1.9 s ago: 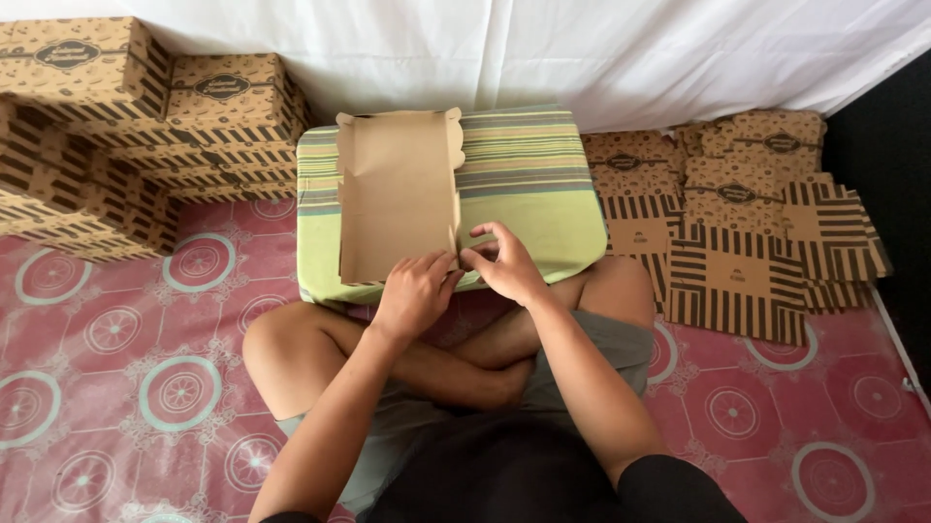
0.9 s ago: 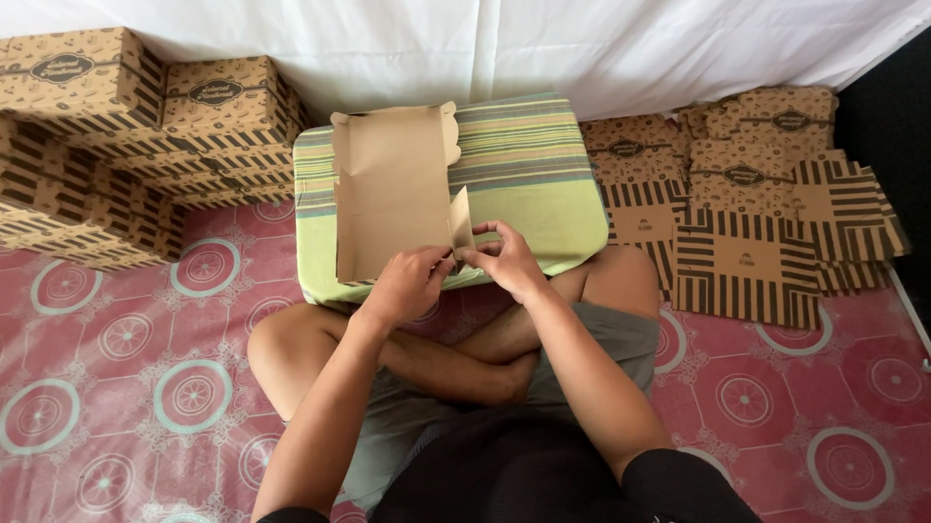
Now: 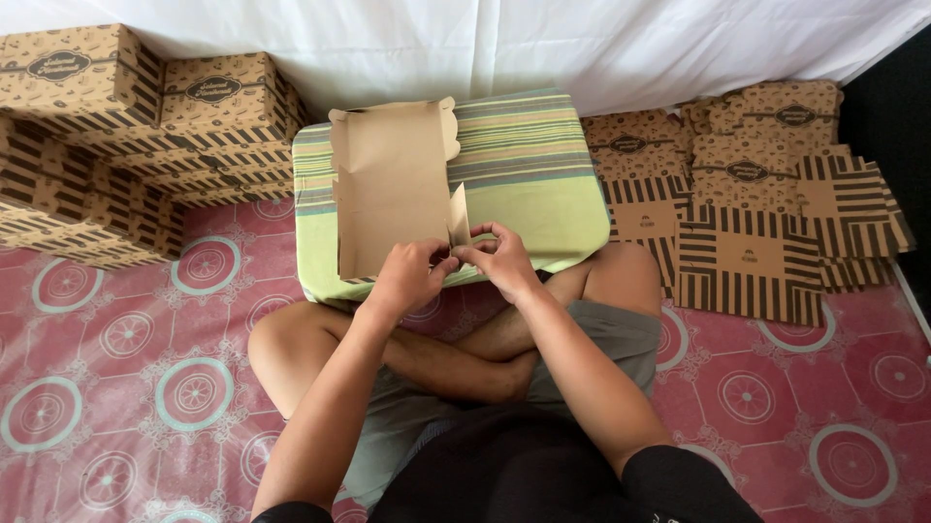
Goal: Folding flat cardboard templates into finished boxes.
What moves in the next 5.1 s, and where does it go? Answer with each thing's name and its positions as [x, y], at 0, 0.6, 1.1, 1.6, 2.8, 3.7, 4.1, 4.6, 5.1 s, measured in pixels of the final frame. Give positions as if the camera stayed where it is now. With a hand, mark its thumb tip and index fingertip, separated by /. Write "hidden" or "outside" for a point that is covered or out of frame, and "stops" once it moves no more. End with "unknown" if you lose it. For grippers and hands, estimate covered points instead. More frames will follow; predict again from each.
brown cardboard box template with striped sides: [396, 189] [394, 190] [390, 190] [390, 191] [389, 188] [391, 189] [387, 189] [386, 184] [432, 170]
left hand: [455, 265]/[446, 252] [456, 268]/[452, 249] [449, 254]/[450, 244] [445, 253]/[445, 245] [439, 254]/[442, 233] [460, 255]/[433, 217] [451, 252]/[434, 194] [398, 244]/[363, 207] [438, 261]/[422, 246]
right hand: [457, 254]/[469, 236] [458, 254]/[469, 237] [464, 253]/[470, 239] [470, 254]/[471, 236] [451, 271]/[457, 250] [456, 281]/[457, 247] [444, 280]/[458, 234] [462, 263]/[439, 235] [532, 213]/[521, 196]

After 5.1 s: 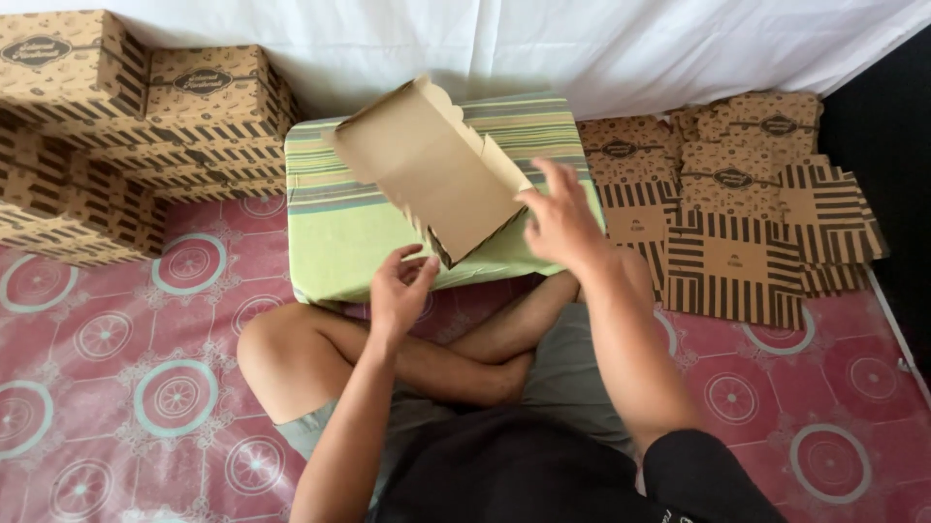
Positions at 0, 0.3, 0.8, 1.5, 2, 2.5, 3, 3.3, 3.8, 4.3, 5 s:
brown cardboard box template with striped sides: [432, 171] [435, 167] [436, 163] [434, 163] [437, 165] [437, 165] [439, 166] [437, 164] [432, 167] [438, 163] [453, 175]
left hand: [435, 263]/[419, 247] [443, 252]/[419, 247] [445, 256]/[419, 247] [447, 252]/[418, 248] [446, 250]/[419, 248] [446, 248]/[430, 244] [477, 260]/[461, 239] [472, 263]/[455, 244] [448, 255]/[453, 258] [415, 242]/[424, 245] [414, 248]/[417, 255]
right hand: [531, 218]/[520, 200] [453, 258]/[453, 239] [462, 249]/[455, 238] [457, 251]/[451, 244] [466, 254]/[448, 249] [461, 249]/[450, 230] [465, 240]/[464, 221] [473, 233]/[469, 217] [494, 202]/[494, 190] [550, 216]/[516, 201] [525, 238]/[517, 242]

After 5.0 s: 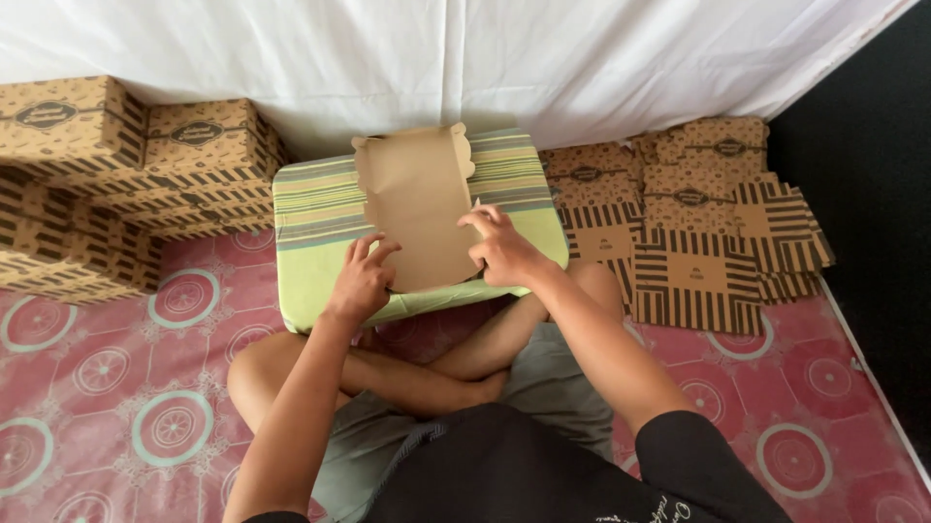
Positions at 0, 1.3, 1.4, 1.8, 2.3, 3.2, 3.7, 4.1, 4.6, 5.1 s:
brown cardboard box template with striped sides: [419, 209] [425, 222] [425, 220] [421, 220] [421, 223] [422, 238] [425, 232] [410, 236] [396, 230] [392, 232]
left hand: [385, 279]/[388, 286] [391, 308]/[383, 283] [390, 307]/[377, 281] [397, 312]/[394, 296] [381, 227]/[359, 215] [389, 233]/[355, 225] [390, 237]/[383, 235] [362, 241]/[361, 245] [453, 237]/[442, 244] [438, 245]/[432, 245]
right hand: [489, 265]/[482, 269] [478, 289]/[478, 282] [480, 287]/[479, 274] [479, 292]/[475, 278] [471, 200]/[460, 216] [448, 226]/[478, 208] [461, 231]/[477, 225] [465, 239]/[470, 226] [445, 256]/[454, 246] [461, 252]/[468, 229]

